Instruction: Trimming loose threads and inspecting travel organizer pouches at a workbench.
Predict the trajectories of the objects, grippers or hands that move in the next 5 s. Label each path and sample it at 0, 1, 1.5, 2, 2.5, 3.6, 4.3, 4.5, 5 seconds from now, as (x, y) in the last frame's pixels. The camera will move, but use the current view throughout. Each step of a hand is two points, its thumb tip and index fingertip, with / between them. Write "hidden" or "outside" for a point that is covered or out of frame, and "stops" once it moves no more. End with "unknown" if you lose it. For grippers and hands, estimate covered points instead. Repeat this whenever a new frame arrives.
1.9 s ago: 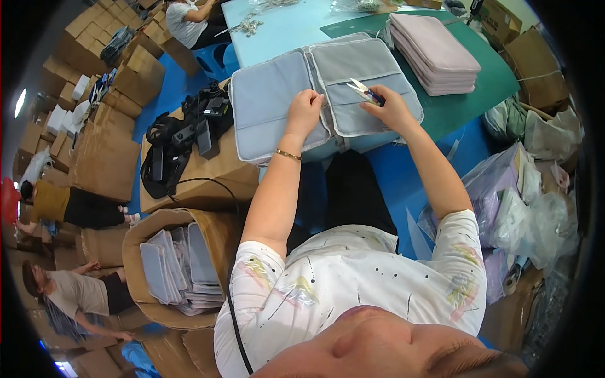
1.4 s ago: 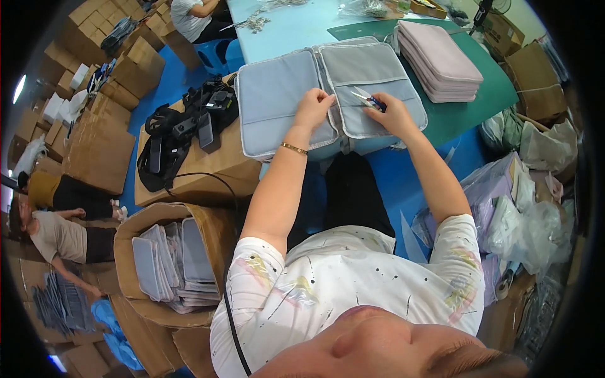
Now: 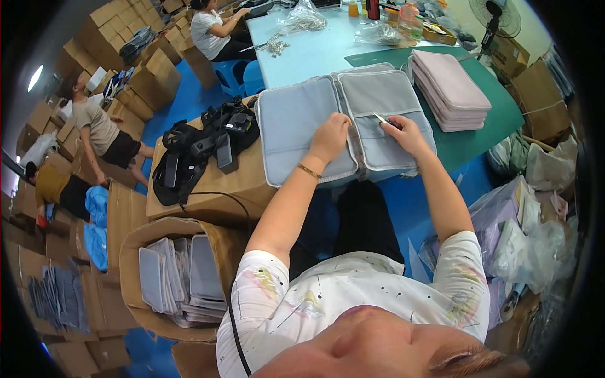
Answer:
blue and yellow thread snips: (389, 122) (367, 128) (380, 103) (380, 108) (366, 140) (387, 132) (387, 128) (365, 118) (361, 114)
left hand: (346, 124)/(345, 126) (345, 122)/(347, 123) (343, 124)/(342, 129) (351, 138)/(348, 130) (344, 130)/(334, 129) (339, 135)/(334, 131) (352, 143)/(347, 130) (352, 145)/(348, 130) (357, 145)/(346, 130)
right hand: (382, 125)/(384, 125) (368, 134)/(373, 124) (374, 109)/(379, 104) (375, 113)/(379, 108) (366, 145)/(369, 134) (385, 129)/(381, 128) (375, 134)/(382, 129) (354, 129)/(370, 116) (349, 131)/(370, 118)

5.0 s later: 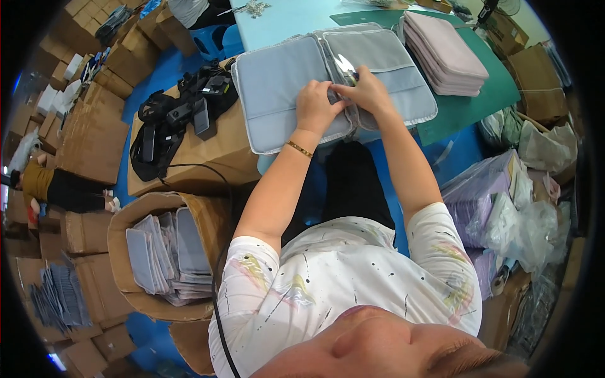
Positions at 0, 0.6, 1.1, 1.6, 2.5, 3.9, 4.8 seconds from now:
blue and yellow thread snips: (348, 71) (348, 68) (347, 70) (346, 71) (349, 90) (383, 67) (374, 82)
left hand: (343, 103)/(332, 87) (336, 97)/(332, 88) (337, 93)/(331, 87) (337, 98)/(332, 89) (326, 88)/(313, 85) (338, 108)/(334, 105) (343, 80)/(339, 78)
right hand: (335, 88)/(357, 75) (340, 87)/(356, 71) (339, 88)/(354, 76) (337, 88)/(353, 76) (350, 97)/(351, 83) (378, 72)/(385, 64) (369, 88)/(374, 79)

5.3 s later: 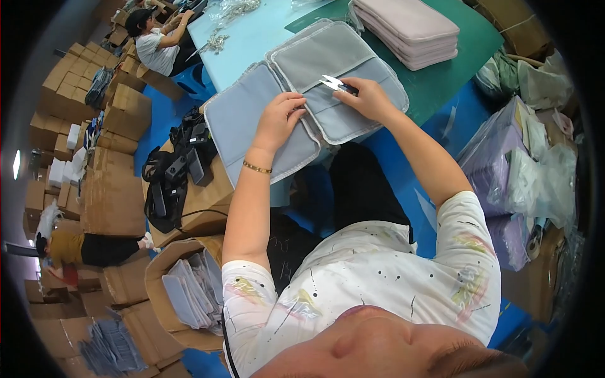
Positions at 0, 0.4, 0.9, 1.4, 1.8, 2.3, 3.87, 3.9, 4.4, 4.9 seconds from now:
pink zippered organizer pouch with gray lining: (301, 101) (299, 104) (300, 106) (295, 104) (296, 103) (294, 104) (293, 107) (293, 107) (292, 115) (293, 119)
blue and yellow thread snips: (340, 86) (337, 90) (318, 106) (327, 69) (335, 69) (336, 70) (346, 80) (346, 82) (385, 77) (416, 117)
left hand: (304, 110)/(303, 102) (300, 108)/(300, 105) (298, 107)/(297, 104) (253, 97)/(268, 116) (289, 91)/(280, 80) (281, 87)/(278, 88) (276, 86)/(275, 88) (277, 86)/(275, 88) (301, 140)/(301, 139) (302, 205)/(305, 213)
right hand: (337, 94)/(340, 83) (335, 98)/(337, 83) (324, 112)/(321, 99) (324, 76)/(326, 67) (328, 73)/(329, 67) (330, 76)/(329, 69) (341, 85)/(345, 75) (342, 87)/(346, 76) (376, 82)/(384, 72) (419, 109)/(417, 112)

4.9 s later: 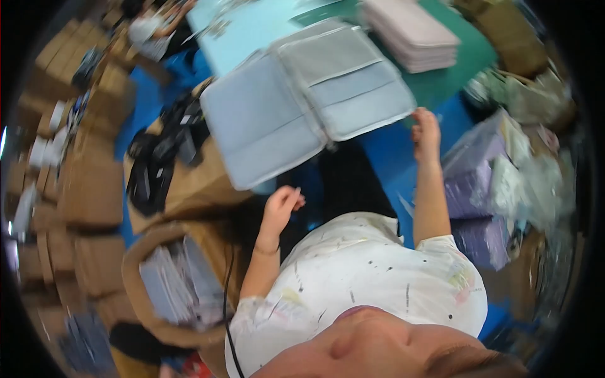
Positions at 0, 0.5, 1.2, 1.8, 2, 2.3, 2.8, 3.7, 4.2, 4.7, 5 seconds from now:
blue and yellow thread snips: (416, 117) (439, 108) (260, 180) (250, 178) (249, 178) (251, 178) (252, 178) (250, 177) (247, 178) (337, 136) (442, 100)
left hand: (298, 191)/(300, 199) (254, 189)/(250, 189) (240, 182)/(237, 179) stops
right hand: (421, 110)/(418, 113) (429, 108)/(432, 105) (274, 180)/(258, 162) (270, 176)/(255, 167) (268, 179)/(252, 169) (268, 180)/(257, 168) (267, 178)/(263, 172) (266, 180)/(255, 168) (263, 179)/(254, 172) (334, 143)/(332, 122) (432, 97)/(437, 95)

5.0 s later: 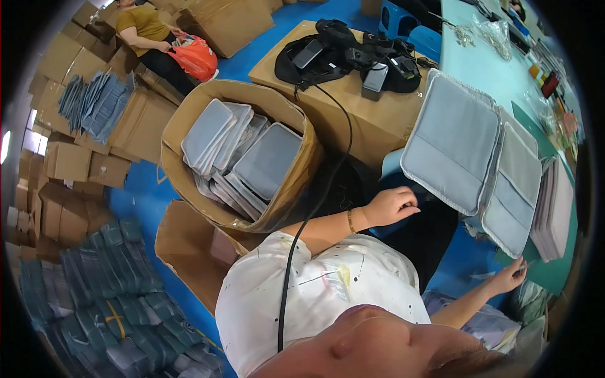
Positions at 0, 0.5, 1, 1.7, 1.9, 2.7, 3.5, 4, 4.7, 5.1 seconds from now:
pink zippered organizer pouch with gray lining: (492, 166) (489, 169) (469, 163) (434, 142) (430, 134) (423, 125) (431, 139) (431, 142) (478, 180) (467, 181)
blue and yellow thread snips: (522, 267) (515, 261) (508, 254) (478, 238) (469, 233) (516, 183) (521, 193) stops
left hand: (415, 210)/(412, 205) (424, 181)/(432, 177) (410, 181)/(411, 166) (386, 169)/(391, 152) (383, 158)/(390, 146) (386, 150)/(394, 138) (383, 165)/(391, 154) (387, 168)/(395, 156) (416, 202)/(439, 188) (413, 196)/(416, 169)
right hand: (520, 259)/(522, 261) (521, 261)/(520, 255) (500, 251)/(505, 238) (467, 233)/(483, 217) (460, 229)/(471, 217) (513, 188)/(522, 182) (474, 222)/(486, 211) (464, 229)/(480, 215) (482, 239)/(481, 216) (471, 234)/(478, 218)

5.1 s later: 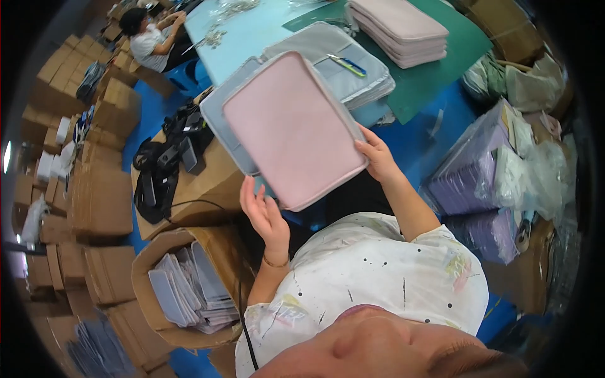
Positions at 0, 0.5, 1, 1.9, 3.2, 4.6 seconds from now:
pink zippered organizer pouch with gray lining: (294, 130) (321, 168) (343, 208) (332, 210) (315, 180) (326, 201)
left hand: (269, 197)/(249, 181) (293, 185)/(284, 173) (321, 204)/(325, 182) (324, 209)/(330, 194) (287, 198)/(278, 187) (318, 188)/(306, 187)
right hand: (356, 142)/(350, 125) (388, 148)/(394, 132) (359, 175)/(365, 167) (374, 181)/(363, 165) (383, 135)/(370, 126) (363, 175)/(359, 157)

